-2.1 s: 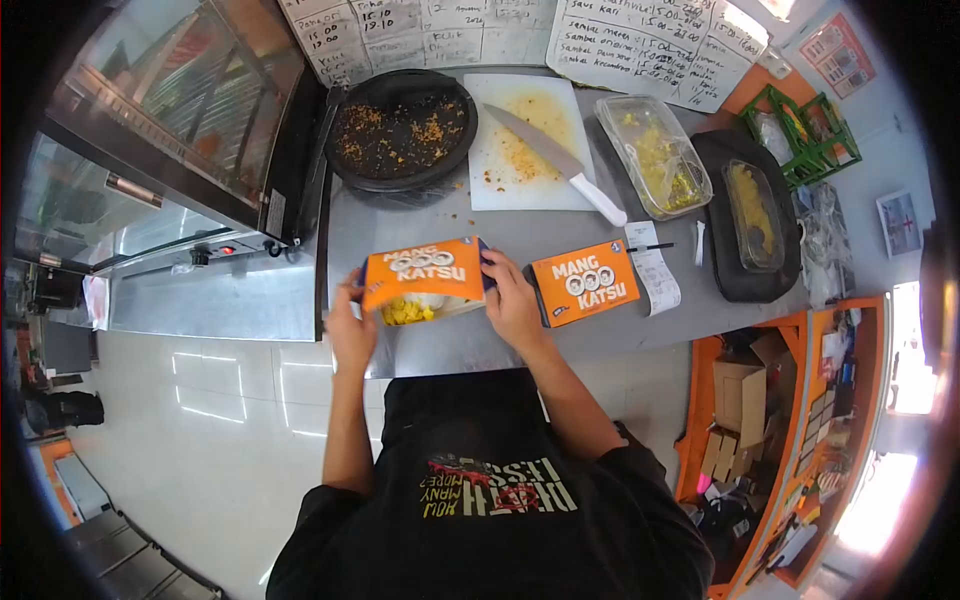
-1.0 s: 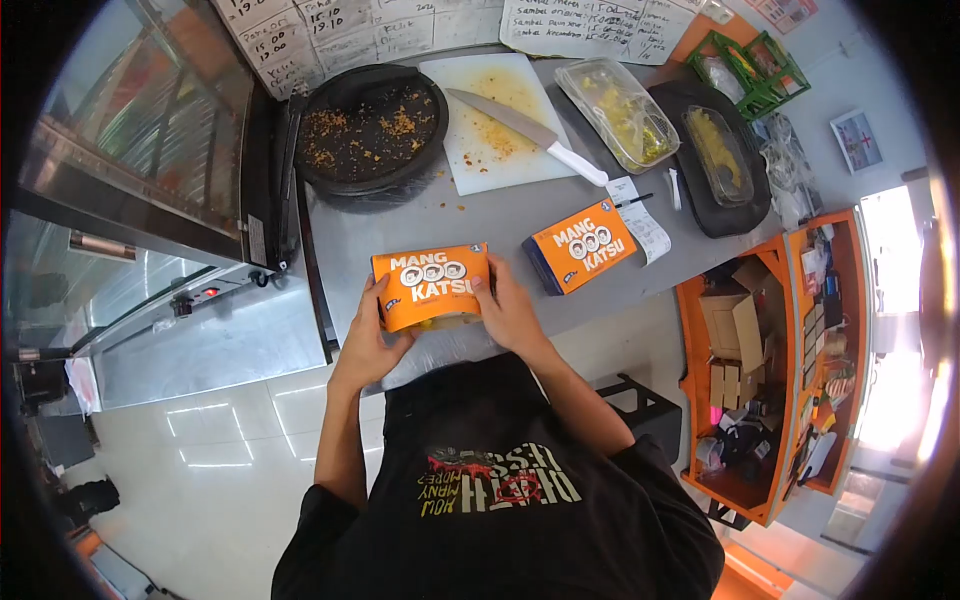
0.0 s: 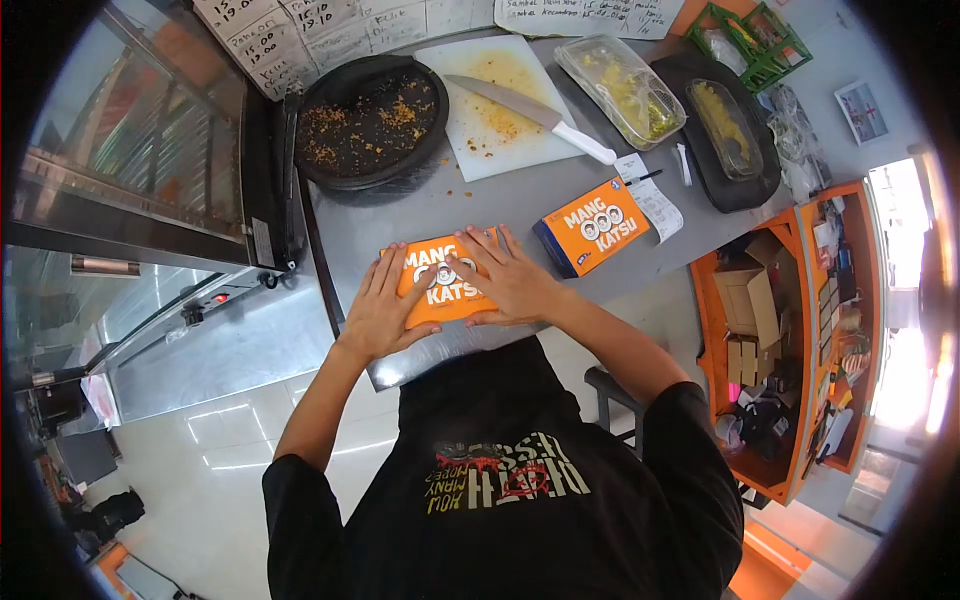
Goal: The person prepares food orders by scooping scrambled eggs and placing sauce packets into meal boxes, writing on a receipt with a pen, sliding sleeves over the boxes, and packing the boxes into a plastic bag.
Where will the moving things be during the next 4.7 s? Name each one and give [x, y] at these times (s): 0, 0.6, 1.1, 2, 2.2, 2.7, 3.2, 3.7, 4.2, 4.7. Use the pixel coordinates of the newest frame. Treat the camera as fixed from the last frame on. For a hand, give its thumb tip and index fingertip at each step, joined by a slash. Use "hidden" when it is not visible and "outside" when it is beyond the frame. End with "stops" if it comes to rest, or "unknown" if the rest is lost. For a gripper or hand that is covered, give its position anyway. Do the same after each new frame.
orange Mang Katsu meal box: [442, 279] [442, 280] [452, 281] [774, 271] [809, 239] [796, 205] [785, 203] [780, 200] [785, 202] [767, 208]
left hand: [439, 327]/[434, 266] [425, 317]/[430, 270] [440, 324]/[434, 271] [647, 355]/[659, 305] [716, 297]/[725, 258] [724, 256]/[728, 227] [725, 248]/[723, 224] [719, 246]/[721, 224] [718, 248]/[720, 221] [713, 253]/[723, 233]
right hand: [467, 323]/[452, 259] [471, 305]/[442, 276] [477, 318]/[455, 269] [676, 332]/[666, 290] [731, 287]/[722, 248] [775, 205]/[778, 189] [779, 158]/[776, 160] [770, 178]/[768, 180] [757, 233]/[753, 235] [717, 246]/[713, 250]

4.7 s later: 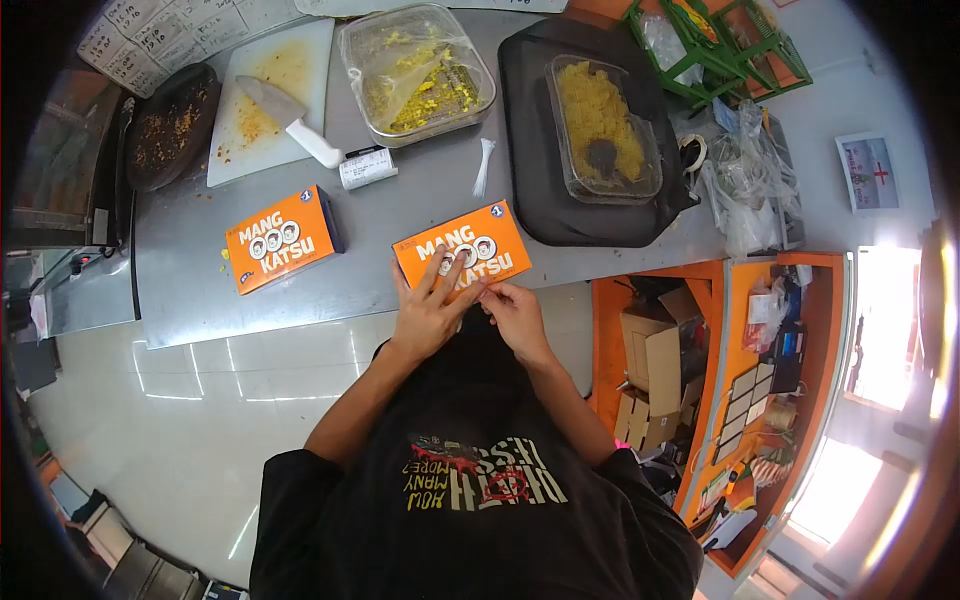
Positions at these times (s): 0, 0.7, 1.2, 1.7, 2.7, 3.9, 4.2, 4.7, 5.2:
orange Mang Katsu meal box: [462, 252] [462, 253] [457, 254] [269, 230] stops
clear plastic carrier bag: hidden hidden hidden hidden [761, 225] [811, 219] [855, 229] [753, 242] [592, 335]
left hand: [464, 300]/[480, 276] [468, 299]/[478, 280] [466, 290]/[488, 226] [276, 278]/[281, 200] [771, 245]/[770, 234] [786, 247]/[793, 228] [782, 257]/[782, 239] [739, 269]/[716, 246] [550, 390]/[552, 380]
right hand: [478, 292]/[476, 295] [480, 295]/[486, 300] [481, 293]/[493, 302] [483, 291]/[495, 307] [761, 224]/[764, 224] [824, 208]/[825, 210] [865, 228]/[867, 227] [750, 311]/[752, 300] [573, 400]/[573, 382]

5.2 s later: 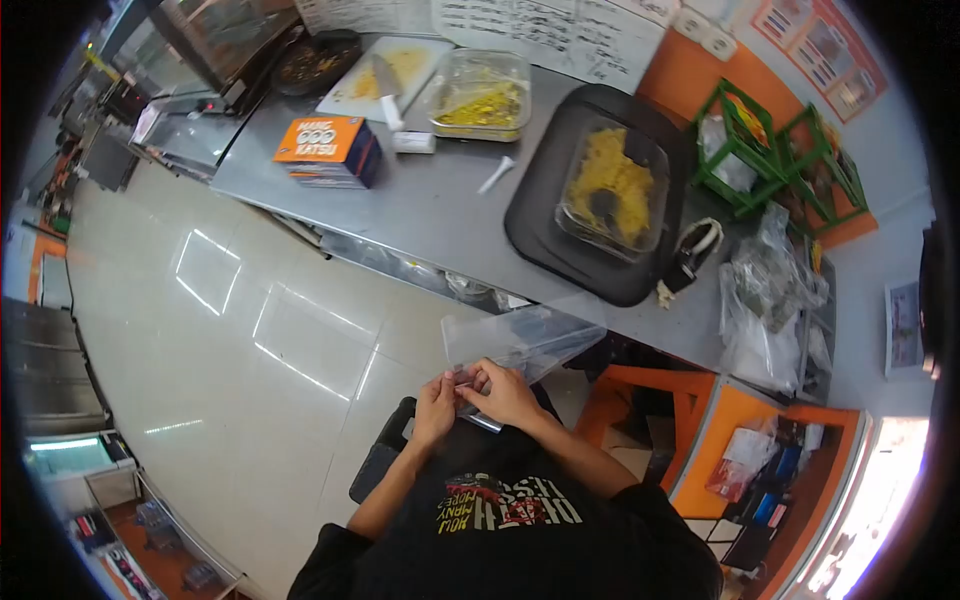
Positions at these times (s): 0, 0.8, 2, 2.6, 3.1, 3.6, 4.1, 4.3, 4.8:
clear plastic carrier bag: [518, 345] [350, 291] [296, 252] [299, 250] [292, 252] [290, 248] [296, 240] [284, 250] [265, 245]
left hand: [451, 372]/[464, 375] [342, 301]/[348, 303] [291, 253]/[293, 258] [290, 253]/[298, 254] [299, 257]/[300, 264] [270, 255]/[270, 264] [269, 253]/[275, 257] [248, 245]/[255, 247] [234, 236]/[227, 253]
right hand: [463, 389]/[475, 375] [349, 299]/[356, 294] [302, 248]/[307, 252] [304, 257]/[311, 256] [294, 260]/[298, 255] [312, 230]/[312, 232] [296, 210]/[302, 209] [298, 254]/[305, 244] [293, 246]/[301, 236]

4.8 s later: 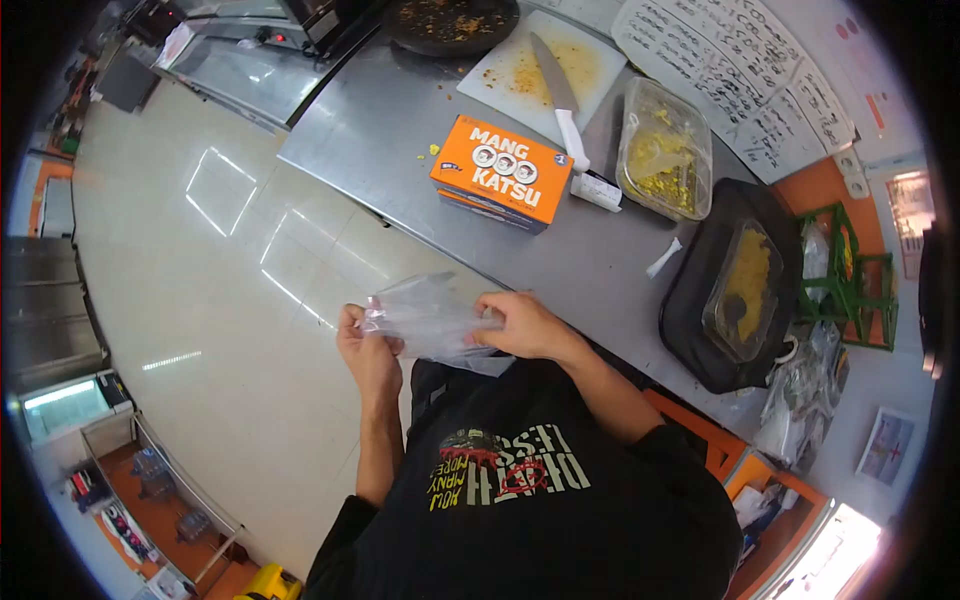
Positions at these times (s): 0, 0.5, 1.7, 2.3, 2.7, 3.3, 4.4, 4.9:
clear plastic carrier bag: [432, 322] [438, 304] [459, 303] [498, 320] [522, 319] [503, 319] [567, 316] [588, 310]
left hand: [380, 302]/[370, 327] [368, 314]/[357, 334] [393, 283]/[428, 302] [453, 312]/[455, 300] [476, 340]/[439, 347] [408, 296]/[413, 287] [515, 281]/[531, 267] [504, 288]/[501, 275]
right hand: [475, 330]/[483, 316] [504, 273]/[507, 267] [508, 287]/[513, 287] [525, 297]/[529, 286] [593, 270]/[593, 283] [590, 267]/[588, 271] [613, 338]/[621, 322] [654, 327]/[655, 298]

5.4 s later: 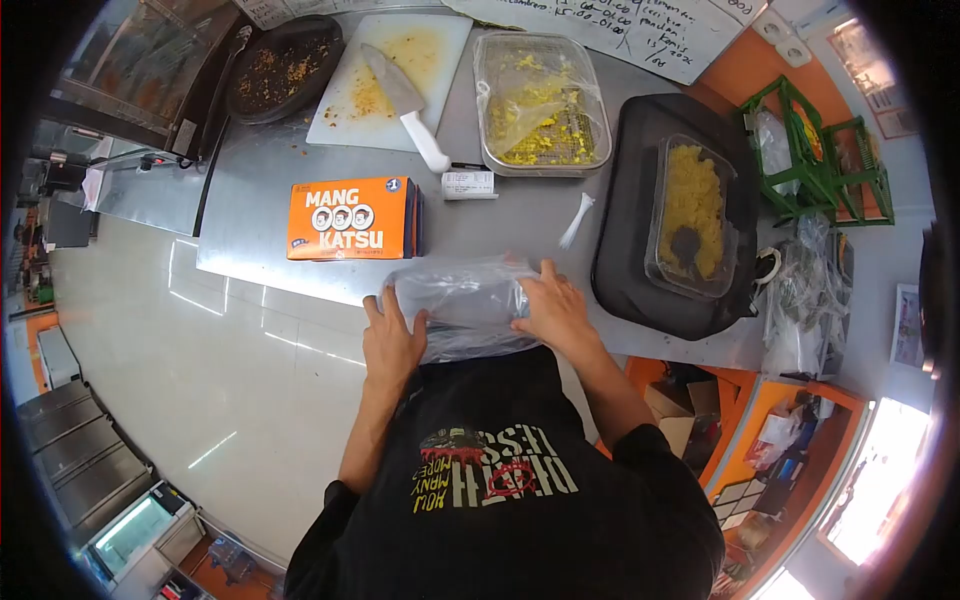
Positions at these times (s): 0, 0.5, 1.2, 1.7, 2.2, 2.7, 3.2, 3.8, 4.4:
orange Mang Katsu meal box: [351, 217] [351, 217] [351, 217] [351, 217] [351, 217] [351, 217] [351, 217] [386, 247] [482, 305]
clear plastic carrier bag: [465, 306] [457, 302] [463, 293] [464, 303] [461, 301] [466, 299] [474, 305] [477, 330] [488, 305]
left hand: [416, 316]/[390, 276] [388, 314]/[374, 283] [411, 328]/[397, 287] [404, 330]/[403, 291] [390, 325]/[391, 299] [399, 317]/[397, 296] [405, 333]/[396, 284] [401, 329]/[410, 277] [411, 327]/[414, 255]
right hand: [519, 316]/[516, 278] [521, 298]/[521, 284] [520, 290]/[521, 262] [523, 306]/[509, 266] [534, 324]/[511, 271] [532, 296]/[533, 268] [511, 315]/[494, 268] [402, 313]/[370, 212] [510, 332]/[477, 278]

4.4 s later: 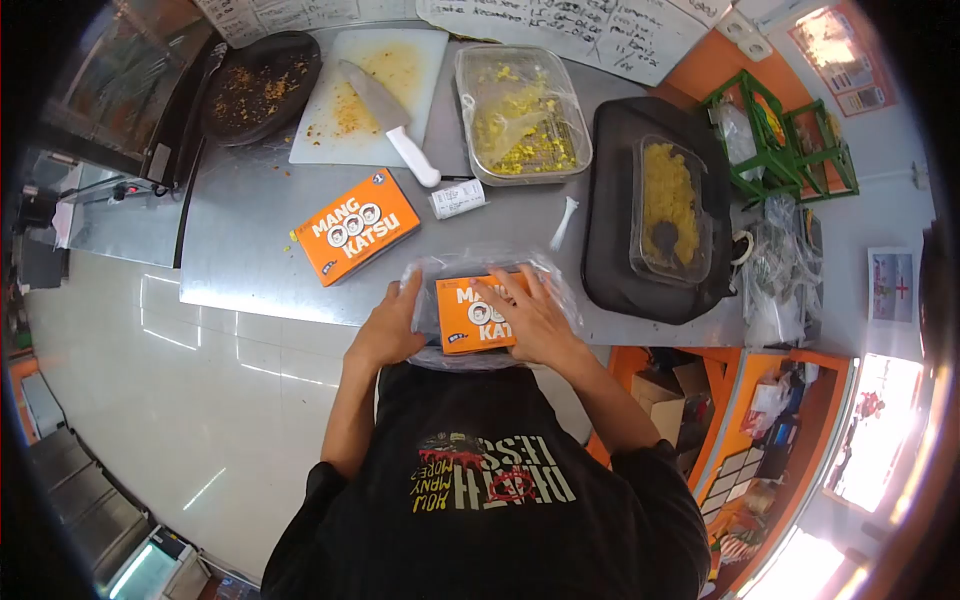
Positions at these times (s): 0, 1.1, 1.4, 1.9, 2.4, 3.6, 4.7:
orange Mang Katsu meal box: [355, 226] [505, 319] [505, 325] [482, 319] stops
clear plastic carrier bag: [489, 312] [473, 306] [475, 319] [458, 304] [442, 292] stops
small crumpled clear plastic bag: hidden hidden hidden [763, 157] [763, 157] [730, 121] [730, 108]
left hand: [418, 341]/[414, 269] [420, 350]/[417, 269] [420, 367]/[417, 285] [415, 360]/[420, 292] [422, 348]/[413, 261] [721, 112]/[712, 107] [726, 89]/[719, 88]
right hand: [516, 335]/[481, 286] [498, 355]/[465, 288] [568, 307]/[592, 275] [642, 293]/[639, 285] [754, 281]/[754, 273] [747, 162]/[751, 155] [728, 144]/[730, 134]

